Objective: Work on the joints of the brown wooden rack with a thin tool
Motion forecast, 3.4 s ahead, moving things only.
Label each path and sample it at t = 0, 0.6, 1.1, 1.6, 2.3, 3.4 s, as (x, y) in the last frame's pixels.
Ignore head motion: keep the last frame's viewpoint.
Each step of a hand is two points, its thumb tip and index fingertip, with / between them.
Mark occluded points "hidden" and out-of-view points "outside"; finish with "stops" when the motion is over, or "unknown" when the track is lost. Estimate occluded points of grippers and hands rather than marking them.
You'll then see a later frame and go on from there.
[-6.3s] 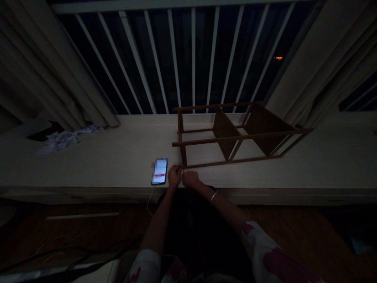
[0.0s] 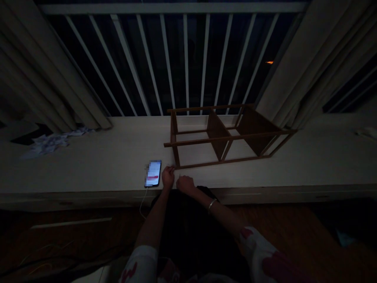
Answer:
thin metal tool: (179, 177) (180, 176) (182, 175) (183, 176) (204, 174) (227, 152)
left hand: (173, 169)/(175, 167) (174, 170)/(174, 165) (167, 181)/(167, 180) (175, 207)/(177, 205) (177, 178)/(177, 175) (180, 165)/(177, 156)
right hand: (179, 182)/(181, 183) (180, 180)/(183, 181) (182, 178)/(185, 180) (184, 179)/(186, 182) (208, 176)/(204, 176) (227, 154)/(224, 154)

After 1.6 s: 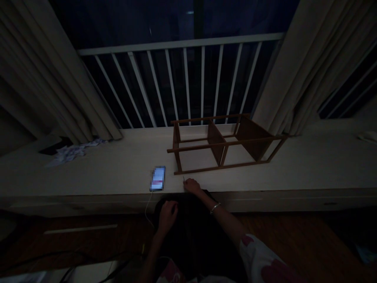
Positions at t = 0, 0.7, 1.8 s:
thin metal tool: (184, 179) (203, 177) (223, 156)
left hand: (176, 206)/(178, 204) (178, 180)/(179, 177) (181, 168)/(179, 160)
right hand: (185, 182)/(187, 184) (206, 178)/(203, 179) (223, 158)/(221, 158)

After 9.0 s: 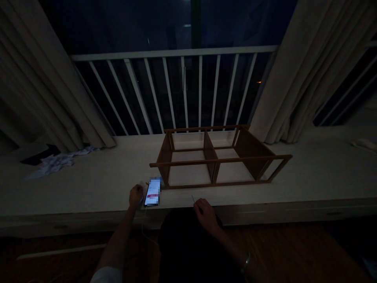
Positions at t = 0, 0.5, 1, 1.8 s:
thin metal tool: (193, 199) (192, 201) (196, 195) (196, 191)
left hand: (143, 189)/(143, 189) (150, 190)/(149, 186) (189, 185)/(191, 184) (186, 184)/(187, 183)
right hand: (196, 205)/(195, 210) (196, 206)/(194, 211) (197, 192)/(194, 198) (198, 193)/(196, 199)

